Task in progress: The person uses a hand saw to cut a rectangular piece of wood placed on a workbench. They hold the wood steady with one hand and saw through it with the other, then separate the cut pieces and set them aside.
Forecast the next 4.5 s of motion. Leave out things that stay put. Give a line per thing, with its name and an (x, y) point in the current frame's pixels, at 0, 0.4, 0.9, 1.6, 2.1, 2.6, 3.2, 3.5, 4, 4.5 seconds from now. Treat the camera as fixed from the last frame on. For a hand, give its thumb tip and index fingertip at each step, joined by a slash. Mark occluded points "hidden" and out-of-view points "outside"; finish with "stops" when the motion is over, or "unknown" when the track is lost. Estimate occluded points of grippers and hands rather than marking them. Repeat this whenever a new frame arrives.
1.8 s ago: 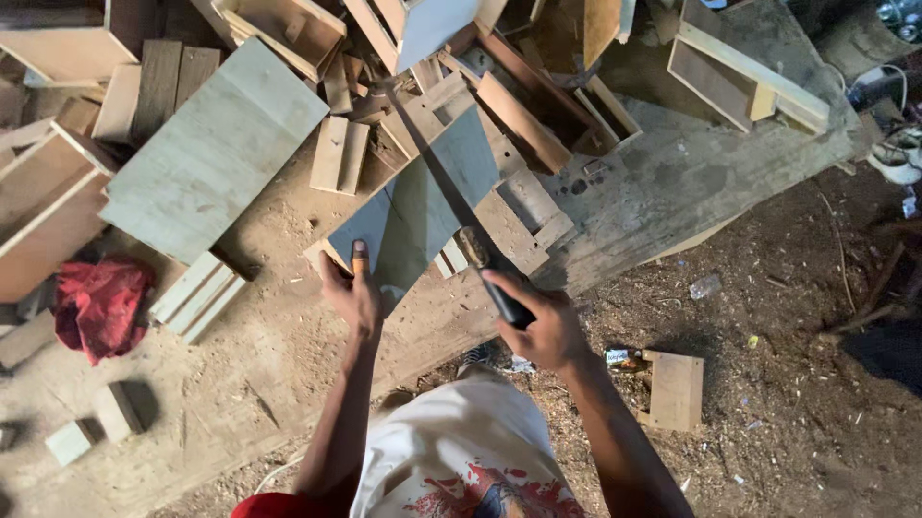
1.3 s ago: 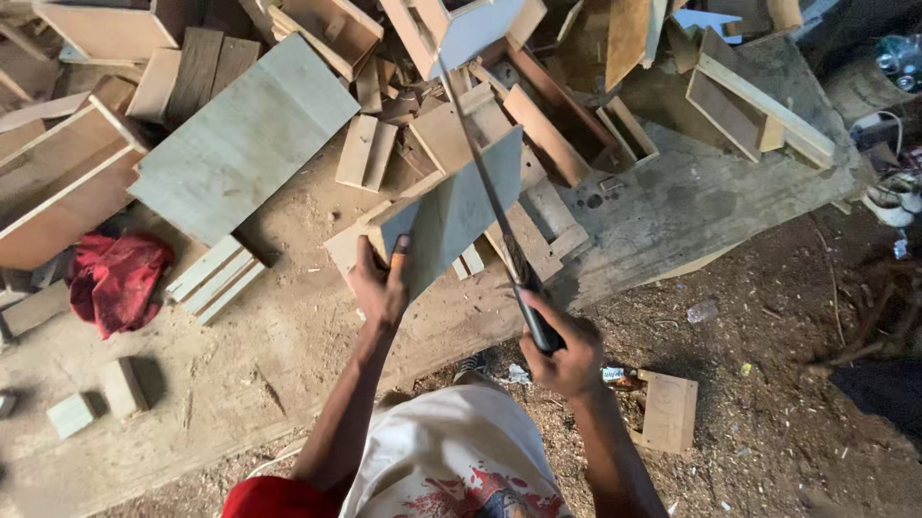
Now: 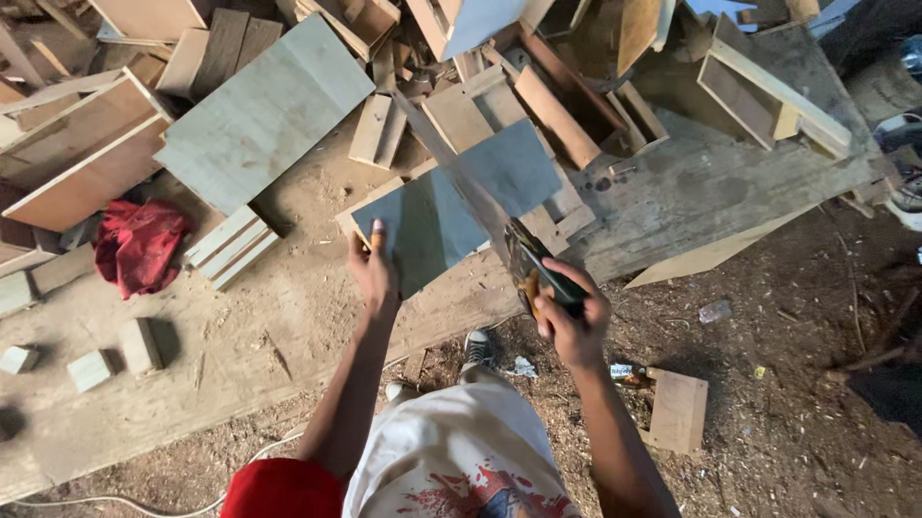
hand saw with black and orange handle: (487, 210) (475, 188) (486, 186) (495, 173) stops
flat grey-blue rectangular board: (455, 206) (450, 206) (457, 204) (478, 191) stops
left hand: (378, 223)/(377, 222) (390, 246)/(393, 259) (411, 247)/(391, 247) (450, 253)/(422, 229) (447, 244)/(424, 230) (430, 247)/(419, 240) (431, 239)/(413, 246) (431, 238)/(414, 248) (432, 241)/(418, 253) (433, 243)/(420, 253)
right hand: (536, 300)/(541, 266) (513, 250)/(525, 238) (520, 264)/(548, 247) (481, 240)/(485, 229) (483, 249)/(489, 248) (518, 235)/(519, 238) (570, 112)/(565, 156) (573, 100)/(572, 140) (572, 86)/(577, 123) (482, 149)/(496, 166)

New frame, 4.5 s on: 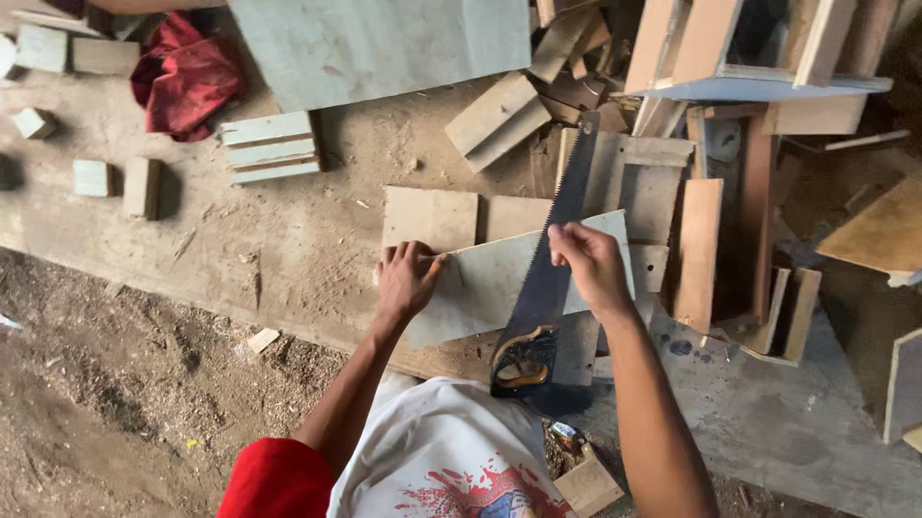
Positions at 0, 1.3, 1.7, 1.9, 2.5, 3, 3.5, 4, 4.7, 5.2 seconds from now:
grey grooved wooden panel with blocks on its back: (628, 237) (628, 237) (628, 237) (628, 237) (628, 237) (609, 266) (625, 280) (608, 293) (486, 291) (473, 273)
left hand: (444, 261)/(427, 256) (430, 264)/(417, 260) (447, 261)/(430, 236) (486, 252)/(477, 223) (539, 270)/(531, 227) (592, 327)/(606, 301) (587, 326)/(588, 304) (532, 251)/(538, 250) (489, 216)/(512, 215) (474, 197)/(502, 190)
right hand: (553, 228)/(557, 254) (582, 336)/(590, 329) (568, 351)/(578, 342) (569, 343)/(576, 336) (616, 316)/(644, 312) (599, 328)/(620, 312) (628, 329)/(654, 338) (642, 370)/(642, 367) (573, 403)/(598, 356) (616, 319)/(625, 308)

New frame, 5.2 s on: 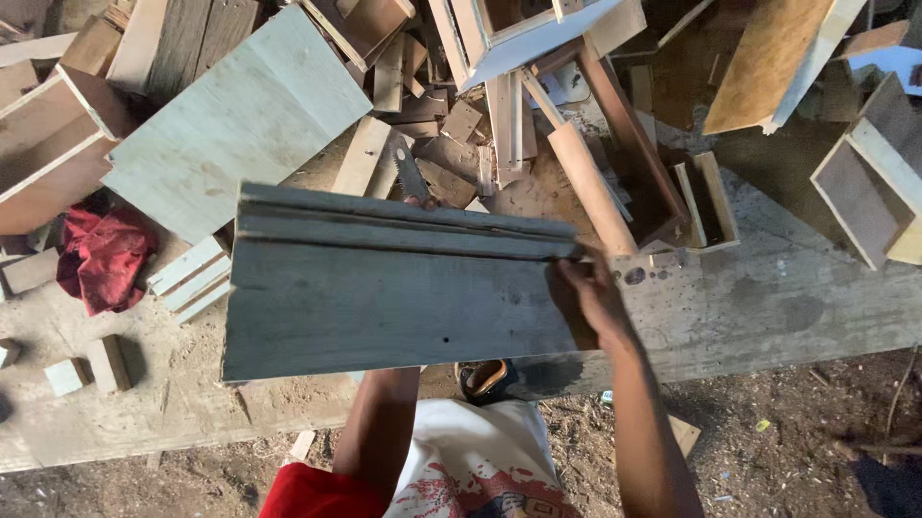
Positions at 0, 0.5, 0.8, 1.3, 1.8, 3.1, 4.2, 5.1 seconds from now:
hand saw with black and orange handle: (447, 273) (447, 273) (447, 273) (447, 273) (447, 273) (447, 273) (443, 324) (240, 306)
flat grey-blue rectangular board: (420, 305) (420, 305) (420, 305) (420, 305) (420, 305) (420, 305) (415, 308) (246, 371)
grey grooved wooden panel with blocks on its back: (406, 283) (426, 277) (405, 248) (411, 235) (419, 229) (476, 189) (422, 217) (422, 217)
left hand: (392, 218)/(418, 200) (409, 223)/(438, 206) (393, 223)/(426, 204) (348, 227)/(368, 202) (347, 240)/(365, 226) (374, 156)/(403, 141) (346, 328)/(351, 326) (244, 392)/(264, 373)
right hand: (563, 268)/(573, 255) (546, 269)/(537, 261) (553, 284)/(542, 290) (557, 302)/(549, 316) (563, 302)/(563, 323) (606, 267)/(616, 243) (518, 347)/(509, 348) (413, 347)/(412, 334)

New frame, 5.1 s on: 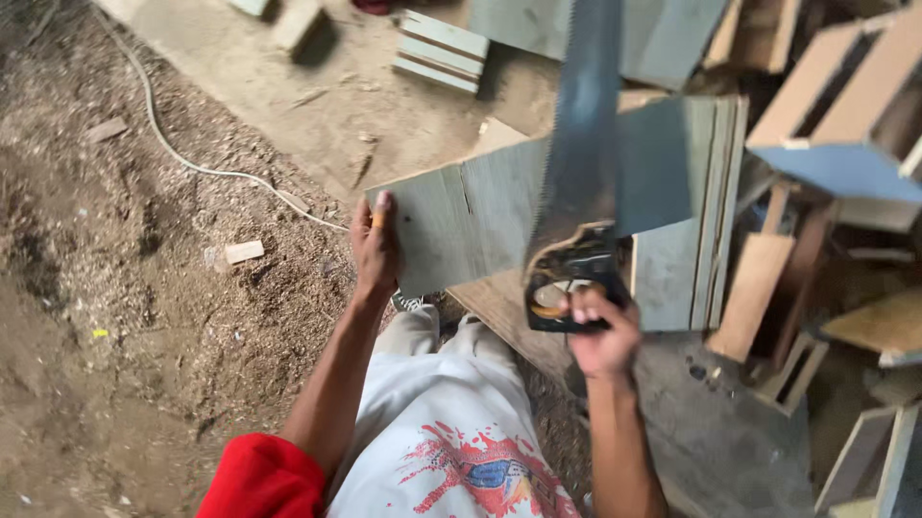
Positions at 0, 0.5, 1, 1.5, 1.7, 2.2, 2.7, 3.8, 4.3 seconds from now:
hand saw with black and orange handle: (582, 165) (458, 222) (398, 233) (364, 259) (364, 261) (384, 283) (387, 253) (440, 252) (380, 236)
flat grey-blue rectangular board: (526, 201) (429, 231) (408, 228) (400, 227) (399, 230) (394, 234) (399, 220) (396, 224) (389, 218)
left hand: (382, 196)/(396, 199) (353, 243)/(368, 243) (376, 251)/(376, 254) (378, 246)/(375, 257) (378, 244)/(375, 257) (376, 242)/(371, 253) (386, 224)/(379, 238) (383, 229)/(373, 240) (382, 238)/(372, 255)
right hand: (594, 300)/(598, 291) (534, 300)/(538, 245) (468, 287)/(466, 249) (444, 294)/(432, 266) (440, 299)/(430, 271) (445, 317)/(433, 283) (423, 280)/(429, 235) (507, 291)/(522, 302) (436, 266)/(451, 273)

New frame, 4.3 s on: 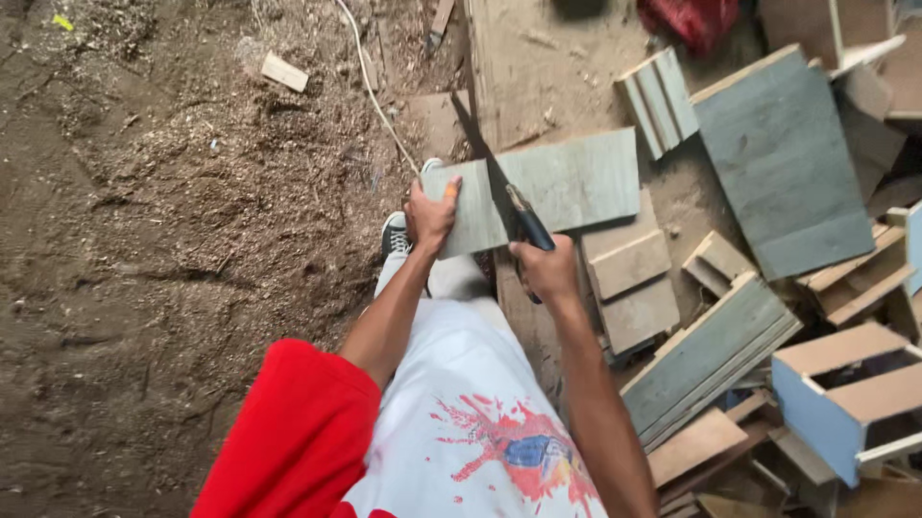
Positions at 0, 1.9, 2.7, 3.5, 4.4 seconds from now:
hand saw with black and orange handle: (501, 194) (502, 211) (500, 223) (501, 201) (503, 230)
right hand: (511, 256)/(522, 273) (521, 277)/(535, 296) (514, 293)/(526, 307) (505, 262)/(515, 277) (525, 294)/(540, 312)

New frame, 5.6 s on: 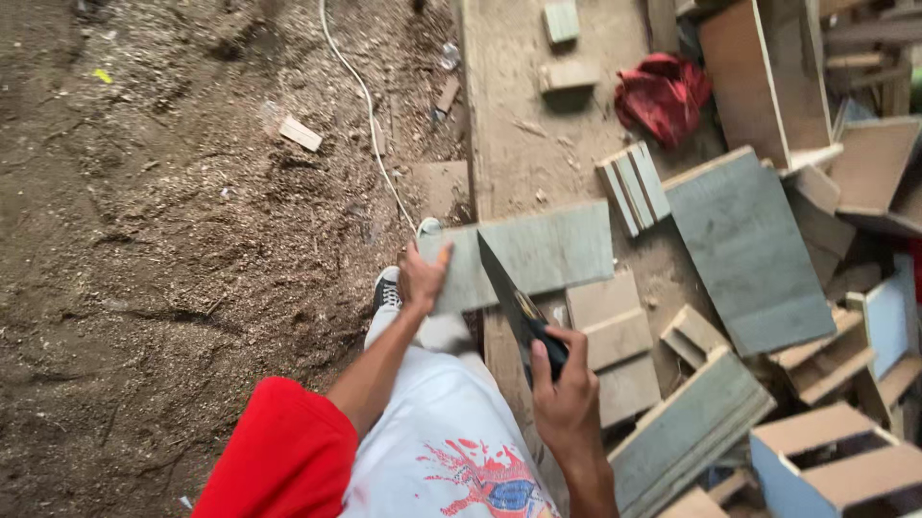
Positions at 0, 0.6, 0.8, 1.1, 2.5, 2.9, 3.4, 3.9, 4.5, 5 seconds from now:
hand saw with black and orange handle: (516, 305) (531, 307) (526, 304) (532, 297) (504, 268) (507, 267) (505, 279) (533, 311) (493, 253) (510, 261)
flat grey-blue rectangular board: (516, 256) (523, 272) (517, 275) (524, 269) (518, 268) (525, 271) (526, 269) (520, 260) stops
left hand: (450, 244)/(415, 241) (460, 255)/(426, 252) (461, 255)/(425, 248) (463, 252)/(427, 250) (462, 242)/(428, 238) (468, 247)/(434, 244) (470, 245)/(435, 237) (465, 240)/(430, 234) (465, 231)/(428, 226) (465, 232)/(428, 227)
right hand: (537, 343)/(551, 329) (564, 322)/(577, 315) (561, 316)/(575, 310) (568, 302)/(581, 296) (538, 280)/(549, 275) (531, 264)/(542, 262) (531, 287)/(544, 281) (570, 318)/(591, 311) (515, 257)/(529, 251) (547, 241)/(563, 236)

